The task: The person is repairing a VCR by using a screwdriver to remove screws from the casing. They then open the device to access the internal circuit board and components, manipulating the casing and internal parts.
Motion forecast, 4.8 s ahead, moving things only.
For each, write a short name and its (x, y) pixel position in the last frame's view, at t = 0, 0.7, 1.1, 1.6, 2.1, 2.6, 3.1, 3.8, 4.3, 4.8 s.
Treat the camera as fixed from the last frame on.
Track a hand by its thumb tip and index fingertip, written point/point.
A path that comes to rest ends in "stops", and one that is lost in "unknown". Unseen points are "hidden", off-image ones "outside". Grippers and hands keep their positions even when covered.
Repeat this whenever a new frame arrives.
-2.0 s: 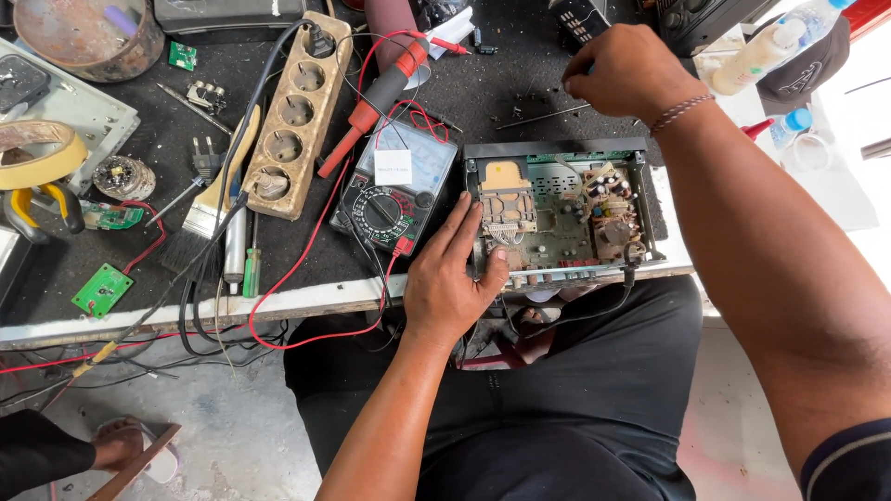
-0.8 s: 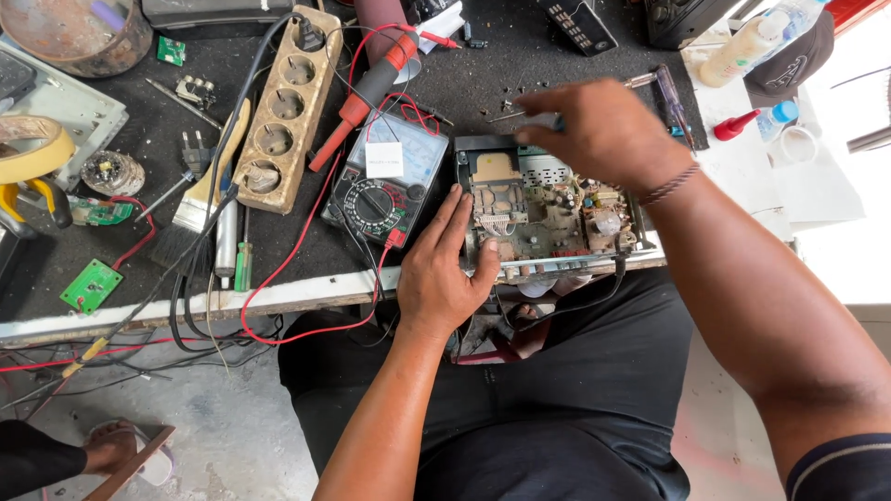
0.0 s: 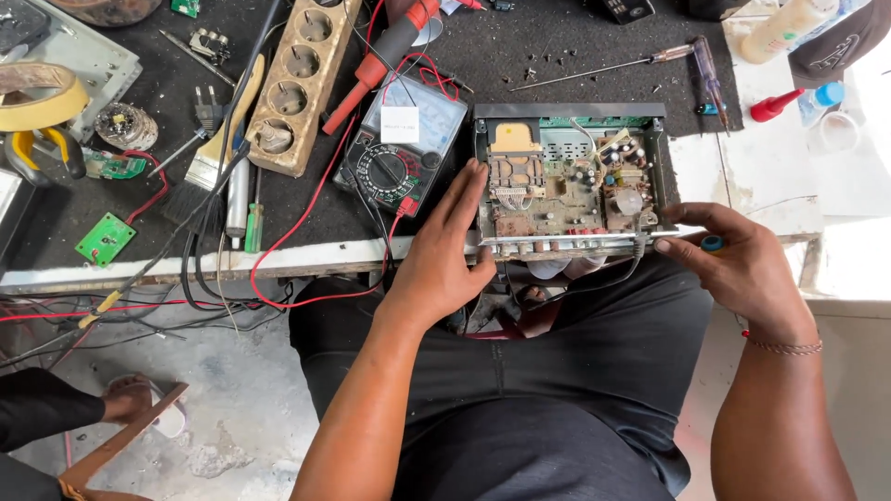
open VCR unit with black front panel: (571, 181) (574, 181) (579, 177) (637, 148) (673, 133) (667, 120) (558, 115) (510, 150) (571, 157) (578, 153)
yellow screwdriver with blue cap: (710, 248) (700, 291) (684, 286) (735, 281) (782, 279) (775, 220) (692, 239) (618, 266) (694, 245) (696, 247)
left hand: (487, 248)/(484, 167) (481, 246)/(482, 220) (481, 246)/(479, 223) (509, 227)/(515, 206) (533, 225)/(540, 211) (664, 77)/outside (608, 77)/outside (502, 100)/outside (500, 134)/(441, 30) (509, 134)/(457, 33)
right hand: (661, 244)/(664, 221) (672, 245)/(671, 228) (696, 205)/(678, 219) (765, 199)/(734, 173) (796, 189)/(785, 154) (694, 188)/(740, 148) (636, 218)/(649, 148) (563, 200)/(560, 163) (643, 182)/(671, 129) (656, 177)/(680, 131)

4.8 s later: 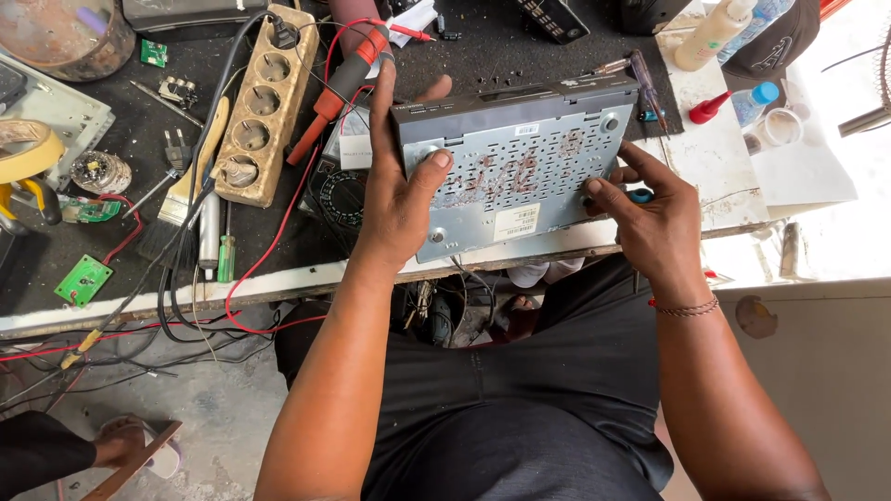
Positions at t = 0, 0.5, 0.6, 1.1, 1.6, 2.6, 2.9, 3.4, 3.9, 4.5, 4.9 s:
open VCR unit with black front panel: (515, 167) (524, 156) (529, 149) (535, 155) (546, 176) (540, 180) (539, 179) (531, 163) (527, 159) (535, 164) (535, 166)
yellow screwdriver with blue cap: (638, 245) (643, 247) (644, 244) (645, 245) (703, 190) (665, 220) (659, 214) (675, 207) (702, 172) (695, 174) (691, 157)
left hand: (442, 154)/(388, 69) (447, 137)/(390, 59) (454, 140)/(411, 64) (465, 168)/(446, 112) (459, 217)/(449, 156) (613, 183)/(593, 119) (614, 178)/(594, 117) (603, 158)/(583, 102) (600, 149)/(581, 94) (589, 176)/(583, 118) (584, 177)/(576, 143)
right hand: (593, 183)/(612, 139) (610, 170)/(620, 132) (614, 167)/(629, 126) (614, 176)/(631, 134) (648, 176)/(685, 91) (669, 161)/(664, 113) (669, 161)/(666, 113) (655, 153)/(665, 97) (649, 146)/(657, 116) (626, 166)/(633, 132) (614, 170)/(622, 109)

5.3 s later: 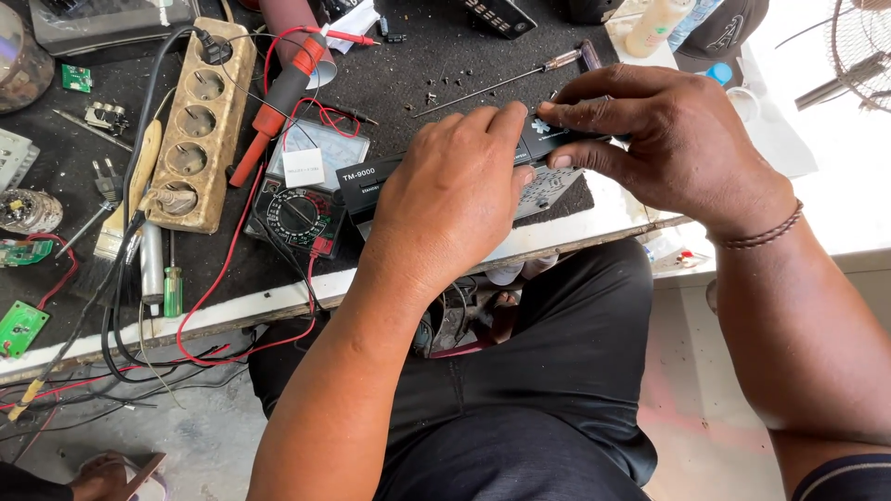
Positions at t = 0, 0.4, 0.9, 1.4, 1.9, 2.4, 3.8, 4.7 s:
open VCR unit with black front panel: (473, 170) (472, 161) (469, 162) (483, 194) (497, 257) (504, 267) (505, 267) (504, 254)
yellow screwdriver with blue cap: (635, 141) (638, 131) (639, 183) (639, 227) (661, 276) (687, 298) (652, 270) (656, 261)
left hand: (526, 176)/(514, 140) (522, 162)/(510, 125) (526, 151)/(515, 107) (552, 204)/(530, 165) (556, 268)/(552, 205) (566, 285)/(556, 244) (564, 294)/(559, 251) (523, 305)/(501, 248)
right hand: (557, 159)/(542, 112) (575, 145)/(571, 70) (590, 121)/(577, 78) (604, 179)/(599, 118) (618, 248)/(632, 204) (619, 277)/(643, 250) (583, 273)/(599, 221) (588, 265)/(602, 213)

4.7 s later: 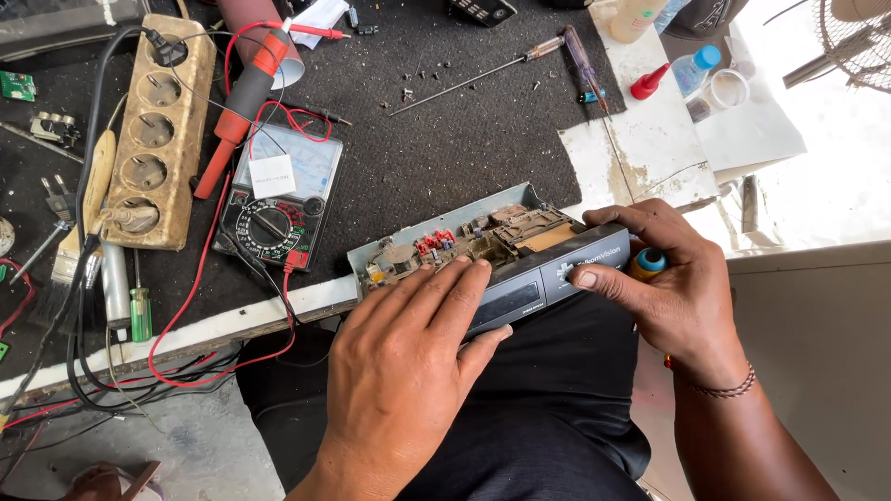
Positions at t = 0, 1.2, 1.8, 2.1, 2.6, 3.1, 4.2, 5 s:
open VCR unit with black front panel: (487, 267) (480, 210) (492, 280) (489, 292) (510, 282) (505, 271) (499, 271) (498, 266)
yellow screwdriver with blue cap: (646, 269) (706, 253) (654, 309) (651, 314) (679, 314) (666, 305) (458, 134) (480, 138)
long screwdriver with clear amber handle: (479, 77) (479, 77) (479, 77) (479, 77) (479, 77) (479, 77) (479, 77) (461, 51)
left hand: (508, 323)/(483, 264) (486, 243)/(471, 175) (477, 355)/(493, 289) (434, 388)/(431, 304) (435, 361)/(438, 298) (452, 336)/(438, 270) (555, 316)/(553, 265) (553, 314)/(550, 259)
right hand: (575, 274)/(590, 218) (745, 186)/(782, 126) (597, 318)/(594, 246) (592, 332)/(592, 270) (617, 319)/(625, 244) (610, 318)/(620, 247) (438, 153)/(430, 122) (464, 54)/(461, 47)

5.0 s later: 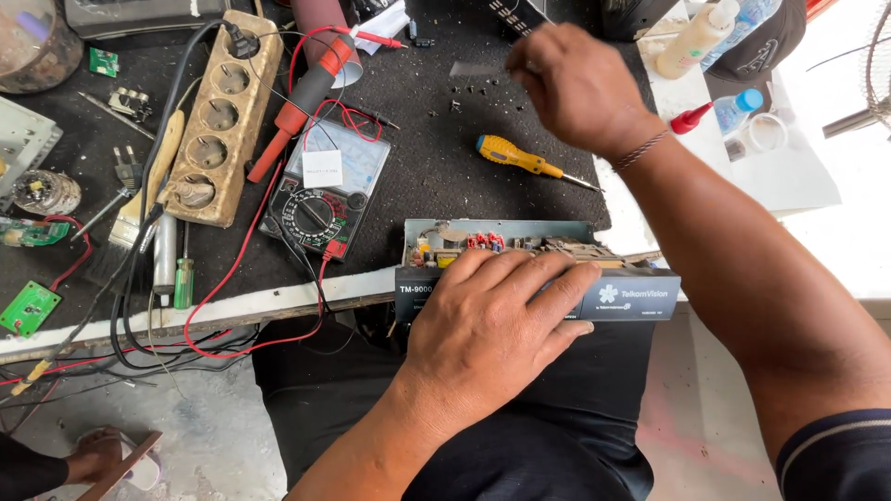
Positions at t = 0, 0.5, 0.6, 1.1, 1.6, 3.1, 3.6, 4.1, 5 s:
open VCR unit with black front panel: (536, 274) (536, 261) (537, 256) (544, 198) (543, 187) (539, 166) stops
long screwdriver with clear amber handle: (518, 70) (837, 158) outside outside outside (839, 334) (884, 283) (878, 231) (784, 63)
left hand: (583, 327)/(590, 272) (588, 302)/(587, 246) (590, 295)/(589, 236) (601, 231)/(593, 173) (602, 209)/(588, 160) (604, 168)/(579, 127) (588, 158)/(583, 112) (589, 159)/(583, 114) (586, 172)/(584, 118)
right hand: (519, 73)/(516, 66) outside/(875, 58) (863, 108)/outside (858, 230)/(881, 234) (852, 234)/outside (747, 256)/(750, 256) (712, 198)/(713, 179) (695, 187)/(687, 174) (662, 158)/(655, 149)

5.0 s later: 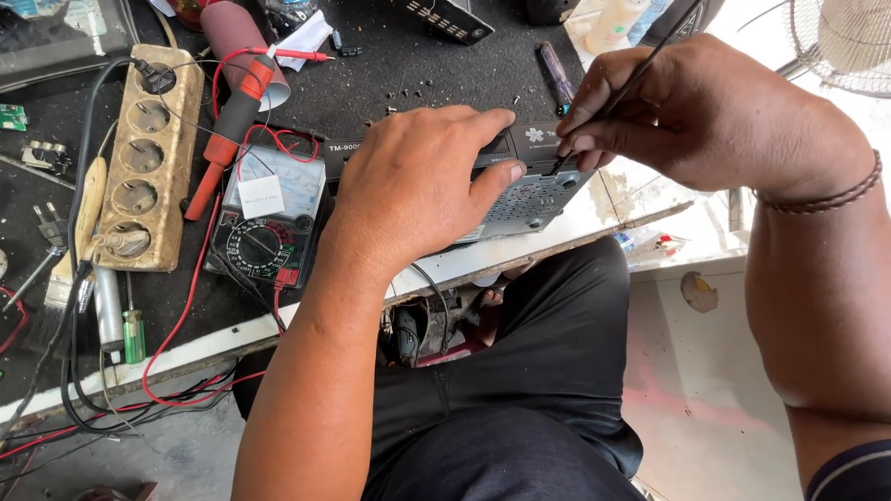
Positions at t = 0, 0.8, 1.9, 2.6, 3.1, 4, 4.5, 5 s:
open VCR unit with black front panel: (466, 173) (471, 177) (466, 182) (447, 196) (443, 194) (444, 197) (459, 193) (460, 186)
long screwdriver with clear amber handle: (665, 45) (783, 198) (766, 240) (615, 144) (591, 102) (519, 55) (599, 245) (561, 370)
left hand: (515, 168)/(506, 114) (512, 162)/(505, 114) (410, 183)/(406, 117) (366, 168)/(361, 139) (362, 165)/(358, 141) (363, 180)/(359, 149) (366, 182)/(359, 148) (365, 172)/(358, 148)
right hand: (582, 146)/(575, 137) (604, 180)/(594, 178) (610, 201)/(601, 186) (435, 193)/(429, 179) (409, 181)/(401, 171) (388, 191)/(384, 185) (418, 225)/(400, 220) (433, 262)/(398, 251)

